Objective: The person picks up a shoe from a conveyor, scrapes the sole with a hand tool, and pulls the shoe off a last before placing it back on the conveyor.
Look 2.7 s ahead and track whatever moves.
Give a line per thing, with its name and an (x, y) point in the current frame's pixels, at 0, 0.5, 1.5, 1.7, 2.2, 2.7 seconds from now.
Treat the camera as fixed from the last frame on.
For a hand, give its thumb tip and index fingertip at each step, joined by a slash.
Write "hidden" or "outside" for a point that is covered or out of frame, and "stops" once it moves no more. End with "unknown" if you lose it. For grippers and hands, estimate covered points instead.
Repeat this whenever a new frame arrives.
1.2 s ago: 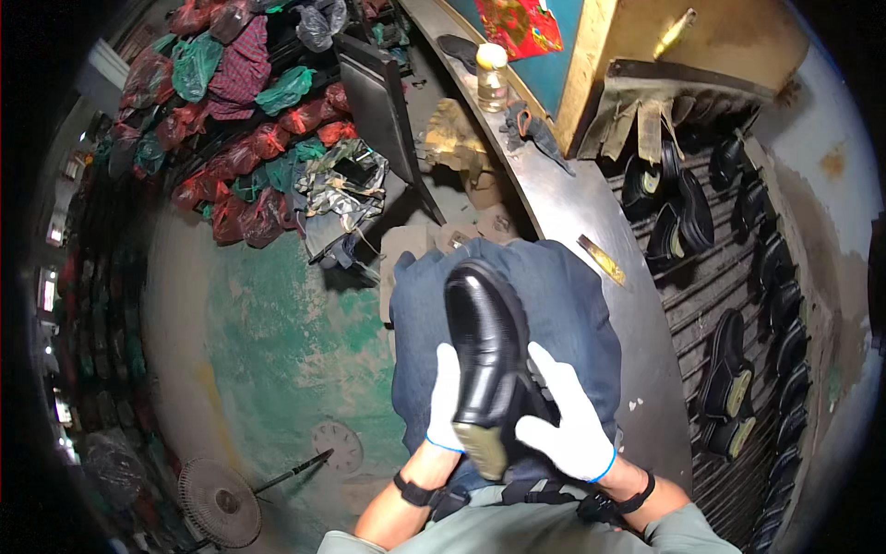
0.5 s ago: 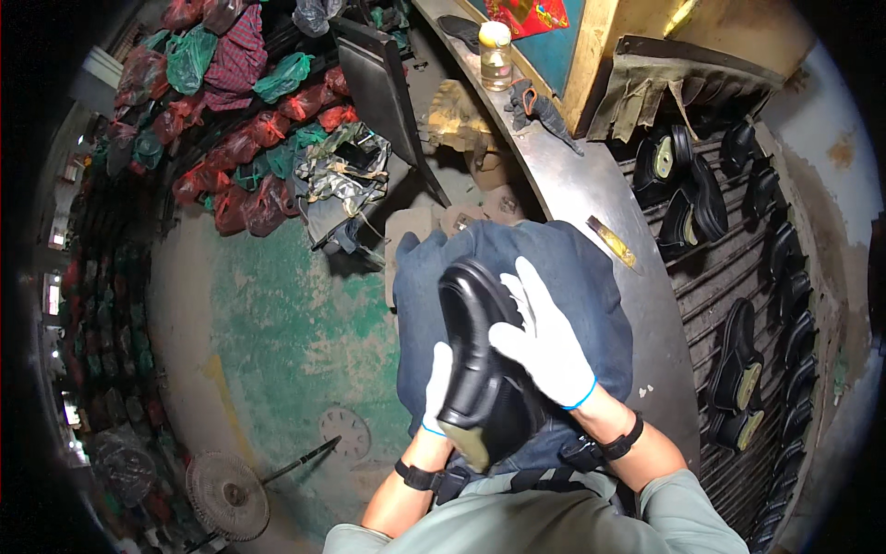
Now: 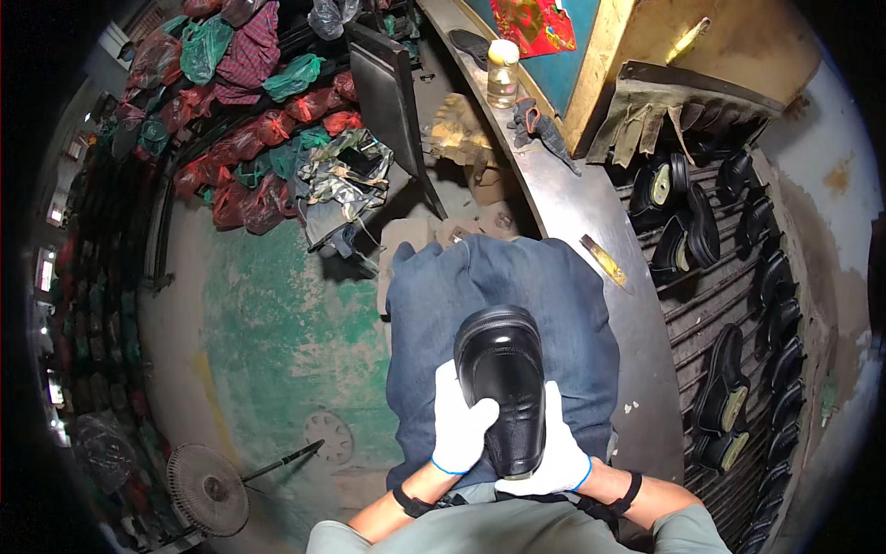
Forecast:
black leather shoe on a last: (504, 391) (512, 433) (505, 378) (503, 343) (569, 387) (710, 382)
left hand: (490, 395)/(468, 356) (393, 418)/(490, 374) (502, 383)/(518, 276) (456, 273)/(501, 232) (539, 278)/(558, 281) (693, 347)/(712, 305)
right hand: (499, 487)/(532, 384) (541, 368)/(486, 392) (505, 416)/(514, 351) (528, 449)/(543, 322) (608, 456)/(576, 353) (713, 397)/(729, 370)

